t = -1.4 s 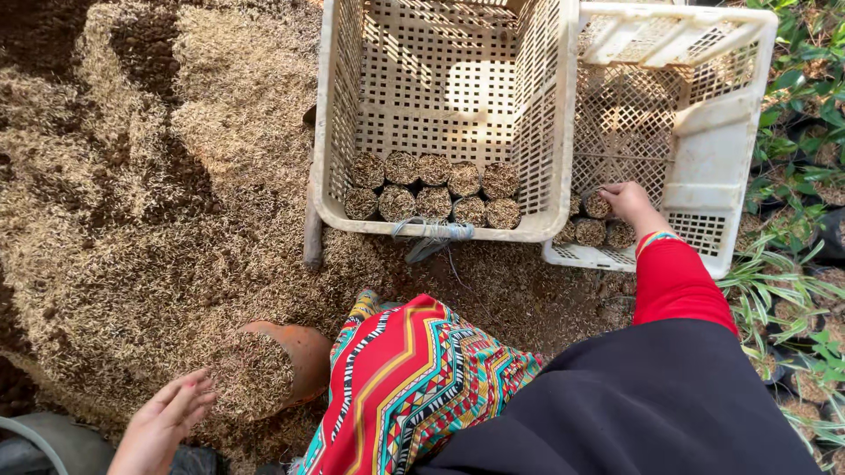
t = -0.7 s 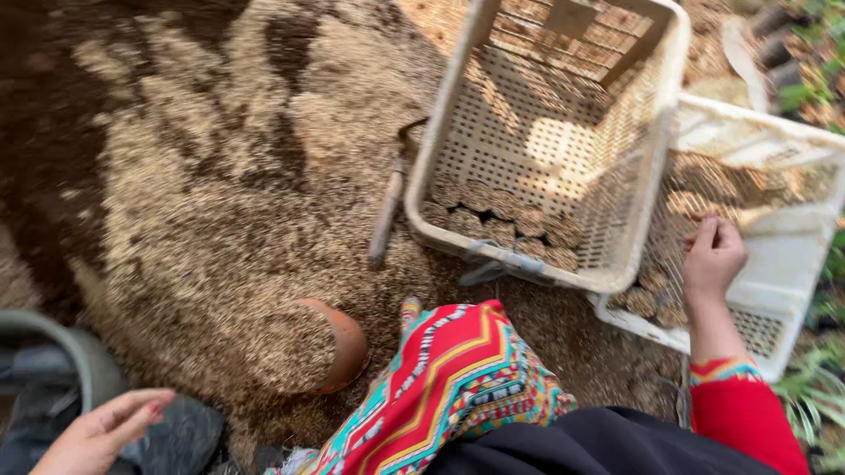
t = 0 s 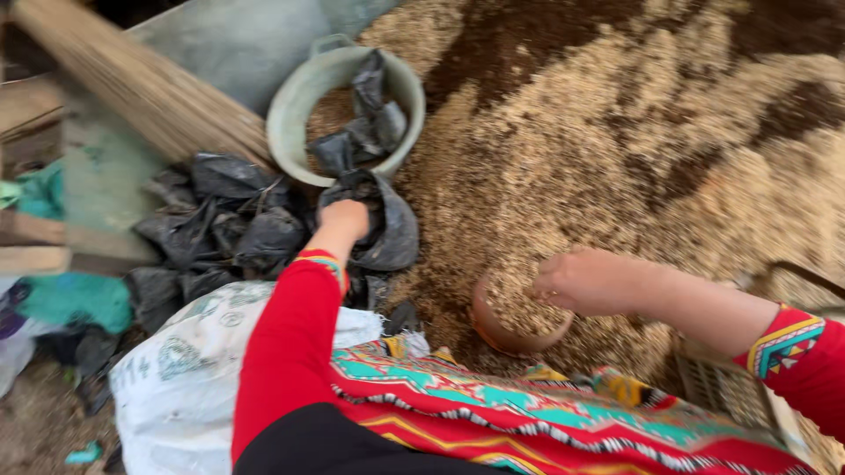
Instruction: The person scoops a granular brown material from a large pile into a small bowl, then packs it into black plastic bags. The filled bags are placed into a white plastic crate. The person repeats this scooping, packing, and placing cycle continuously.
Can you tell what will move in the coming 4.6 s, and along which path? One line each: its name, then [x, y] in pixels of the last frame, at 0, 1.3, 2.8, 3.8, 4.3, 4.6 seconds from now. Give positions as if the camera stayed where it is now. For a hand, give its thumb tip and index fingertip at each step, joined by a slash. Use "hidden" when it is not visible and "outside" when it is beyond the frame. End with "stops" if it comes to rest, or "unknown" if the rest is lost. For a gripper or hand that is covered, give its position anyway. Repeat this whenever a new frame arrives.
small black plastic bag: hidden [516, 241] [514, 223] [523, 250] [536, 269] [525, 269]
left hand: [361, 219]/[357, 217] [517, 229]/[514, 210] [490, 243]/[508, 231] [509, 241]/[519, 235] [520, 263]/[536, 253] [509, 272]/[514, 263]
right hand: [553, 304]/[544, 295] [534, 235]/[526, 229] [534, 222]/[533, 212] [551, 248]/[564, 206] [555, 239]/[550, 228] [530, 272]/[533, 240]

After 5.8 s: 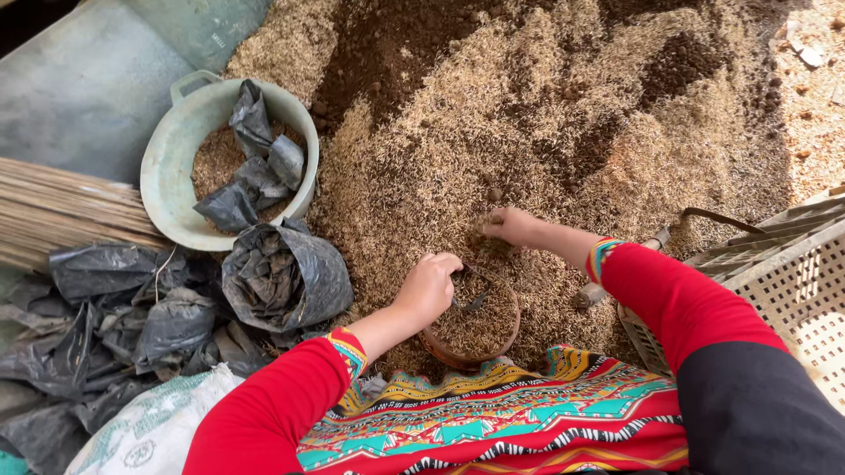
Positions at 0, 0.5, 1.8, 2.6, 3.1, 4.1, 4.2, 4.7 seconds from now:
left hand: [446, 277]/[460, 268] [452, 282]/[459, 272] [453, 287]/[466, 265] [452, 289]/[465, 266] [452, 292]/[465, 272] [480, 315]/[479, 309] [475, 314]/[480, 309] [459, 285]/[460, 279]
right hand: [482, 232]/[487, 236] [459, 272]/[453, 247] [489, 310]/[484, 300] [493, 298]/[479, 293] [502, 276]/[478, 280] [508, 214]/[505, 204] [525, 214]/[512, 206] [752, 102]/[759, 100]

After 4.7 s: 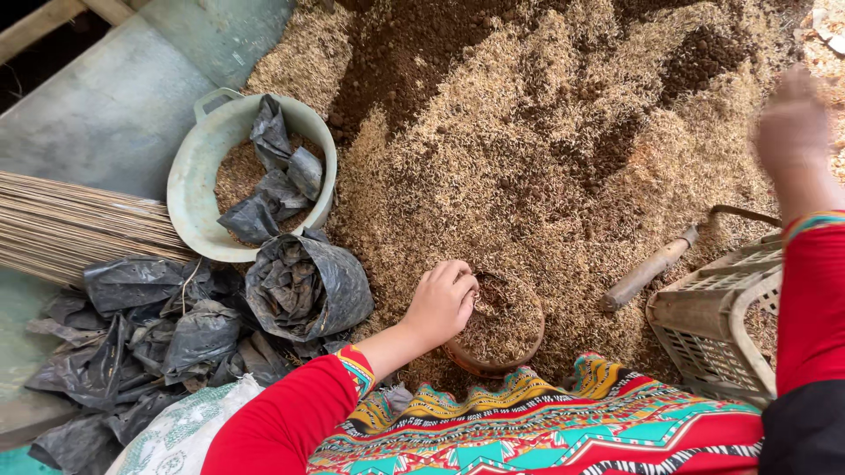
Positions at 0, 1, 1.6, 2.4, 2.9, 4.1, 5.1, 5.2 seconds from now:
left hand: [471, 295]/[472, 288] [466, 294]/[480, 278] [470, 293]/[474, 285] [465, 297]/[478, 273] [465, 293]/[487, 264] [472, 279]/[467, 259] [468, 284]/[451, 281] [473, 290]/[447, 297]
right hand: [773, 103]/[781, 101] [491, 263]/[492, 232] [482, 283]/[470, 260] [484, 281]/[487, 274] [530, 257]/[529, 235] [573, 239]/[581, 225] [533, 218]/[534, 217] [539, 228]/[540, 215]

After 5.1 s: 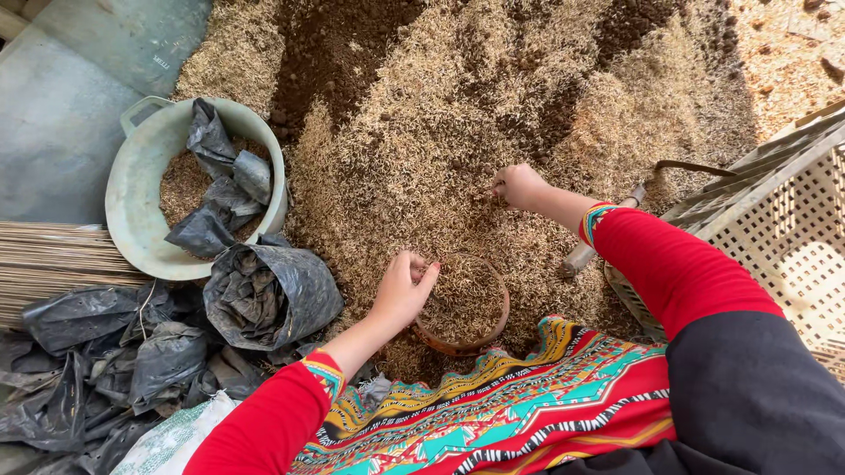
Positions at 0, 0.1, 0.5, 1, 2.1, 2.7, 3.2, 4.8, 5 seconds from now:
left hand: [438, 268]/[421, 267] [443, 273]/[420, 284] [448, 289]/[429, 302] [443, 278]/[425, 286] [441, 273]/[437, 265] [440, 275]/[439, 261] [439, 273]/[436, 263] [435, 273]/[429, 271] [436, 276]/[428, 274]
right hand: [496, 193]/[498, 192] [504, 202]/[504, 189] [491, 184]/[497, 185] [701, 72]/[681, 72] [500, 154]/[493, 148] [496, 184]/[488, 173] [506, 177]/[501, 170] [535, 201]/[526, 196] [704, 109]/[706, 60]

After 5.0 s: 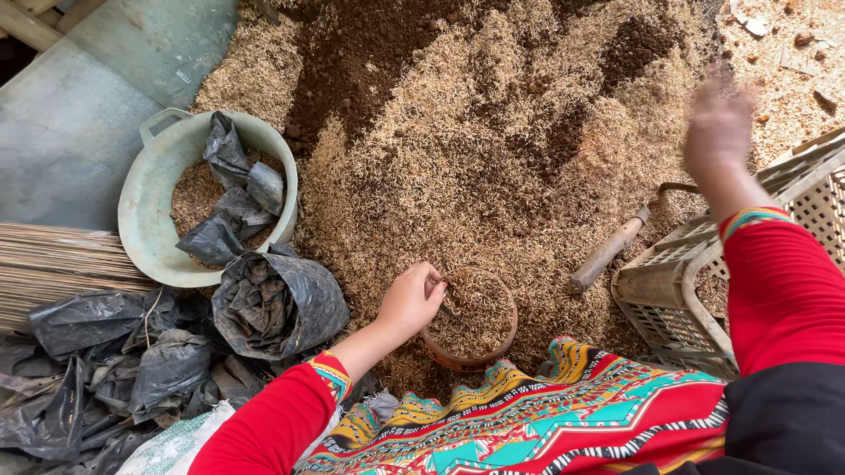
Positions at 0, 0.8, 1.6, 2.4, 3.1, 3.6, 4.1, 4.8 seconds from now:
small black plastic bag: [457, 296] [458, 300] [458, 297] [459, 304] [460, 301] [459, 308] [458, 313] [453, 307]
left hand: [444, 287]/[435, 285] [444, 300]/[443, 320] [440, 301]/[443, 320] [446, 310]/[456, 328] [447, 308]/[451, 326] [442, 307]/[446, 322] [441, 306]/[446, 323] [441, 291]/[434, 301]
right hand: [705, 127]/[706, 81] [473, 258]/[472, 238] [473, 274]/[457, 257] [459, 291]/[447, 278] [525, 246]/[525, 239] [460, 299]/[440, 284] [477, 309]/[450, 302] [460, 309]/[451, 293]

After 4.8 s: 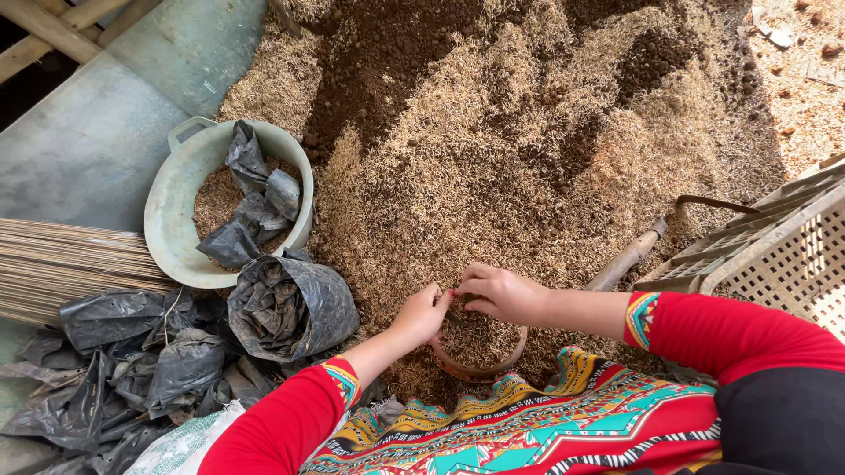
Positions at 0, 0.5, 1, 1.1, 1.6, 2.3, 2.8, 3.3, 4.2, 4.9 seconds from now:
left hand: [451, 294]/[444, 303] [449, 302]/[441, 295] [447, 326]/[457, 312] [447, 327]/[454, 316] [449, 296]/[446, 283] [454, 291]/[455, 282] [456, 310]/[448, 290] [452, 283]/[451, 278] [444, 278]/[440, 277] [438, 285]/[436, 287]
right hand: [469, 312]/[461, 296] [485, 302]/[462, 298] [487, 326]/[470, 318] [488, 330]/[469, 320] [472, 294]/[460, 284] [495, 309]/[461, 305] [486, 274]/[472, 269] [467, 284]/[471, 283] [489, 339]/[475, 305] [466, 309]/[452, 291]

